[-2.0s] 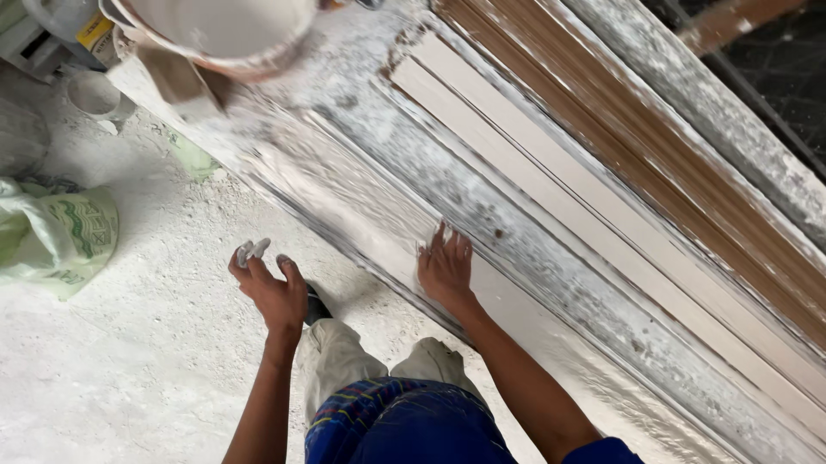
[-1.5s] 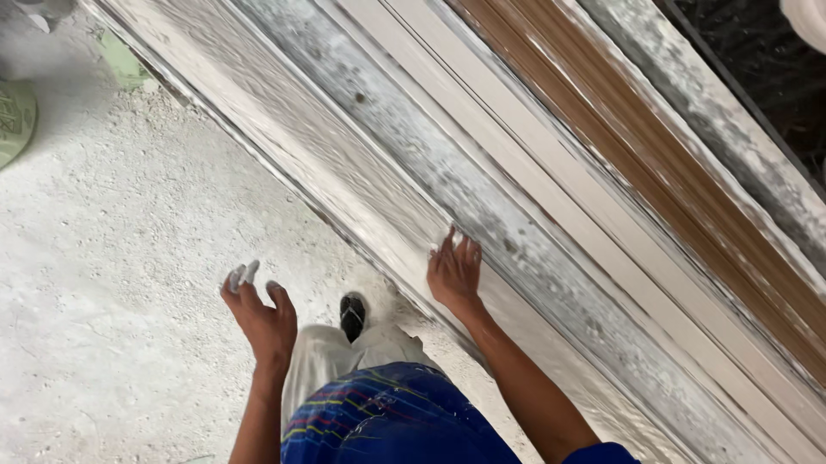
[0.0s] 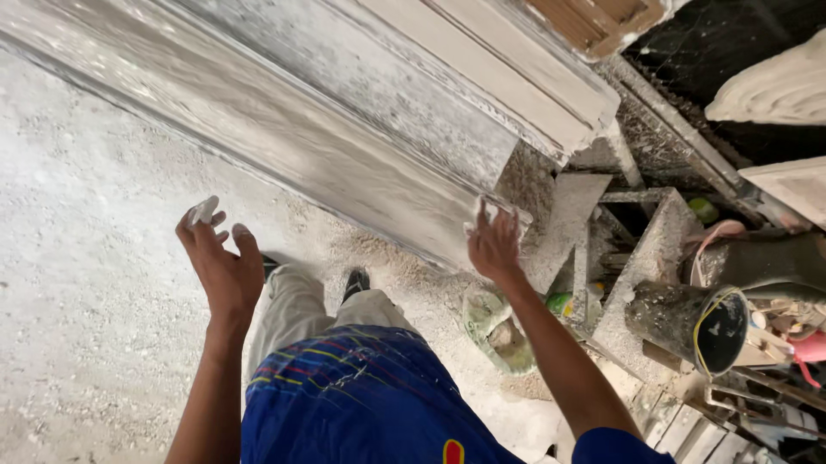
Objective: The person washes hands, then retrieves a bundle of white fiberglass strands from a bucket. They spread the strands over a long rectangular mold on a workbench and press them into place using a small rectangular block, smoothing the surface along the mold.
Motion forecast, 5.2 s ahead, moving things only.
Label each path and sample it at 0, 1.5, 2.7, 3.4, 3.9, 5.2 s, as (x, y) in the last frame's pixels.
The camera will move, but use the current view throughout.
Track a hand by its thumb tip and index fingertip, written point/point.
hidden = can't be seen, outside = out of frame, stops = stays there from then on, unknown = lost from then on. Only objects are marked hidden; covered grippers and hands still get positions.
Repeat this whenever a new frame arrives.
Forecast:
left hand: (239, 230)/(215, 200) (96, 279)/(47, 263) outside outside outside outside
right hand: (470, 227)/(483, 199) (246, 145)/(222, 94) outside unknown

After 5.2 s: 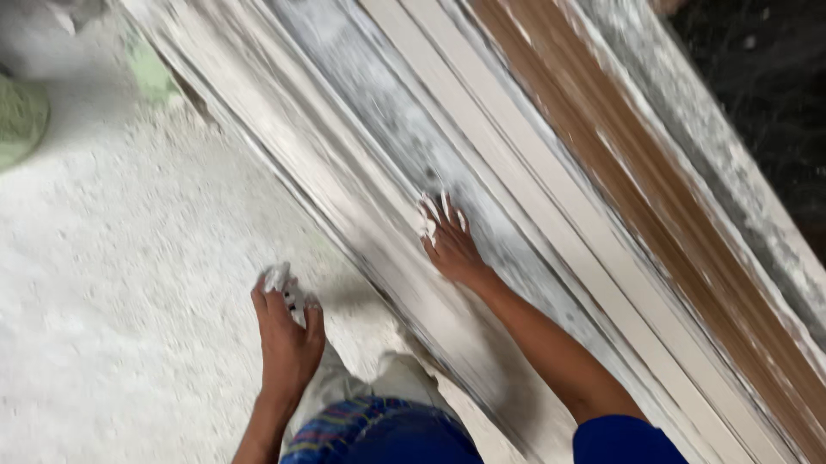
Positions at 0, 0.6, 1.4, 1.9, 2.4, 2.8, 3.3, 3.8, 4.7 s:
left hand: (310, 297)/(285, 269) outside outside outside outside outside outside outside outside
right hand: (423, 238)/(424, 205) (562, 404)/(562, 375) outside outside outside outside outside outside (446, 324)/(460, 286)

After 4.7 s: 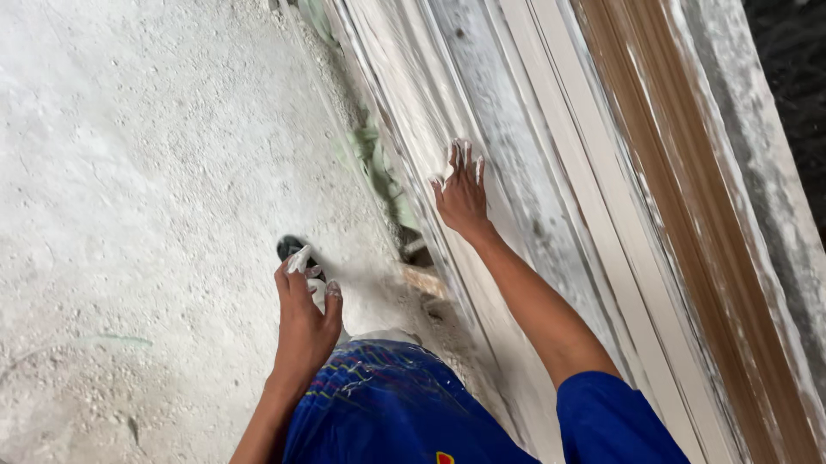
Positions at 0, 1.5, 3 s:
left hand: (334, 289)/(308, 258) outside outside
right hand: (433, 182)/(457, 148) outside (425, 40)/(434, 54)

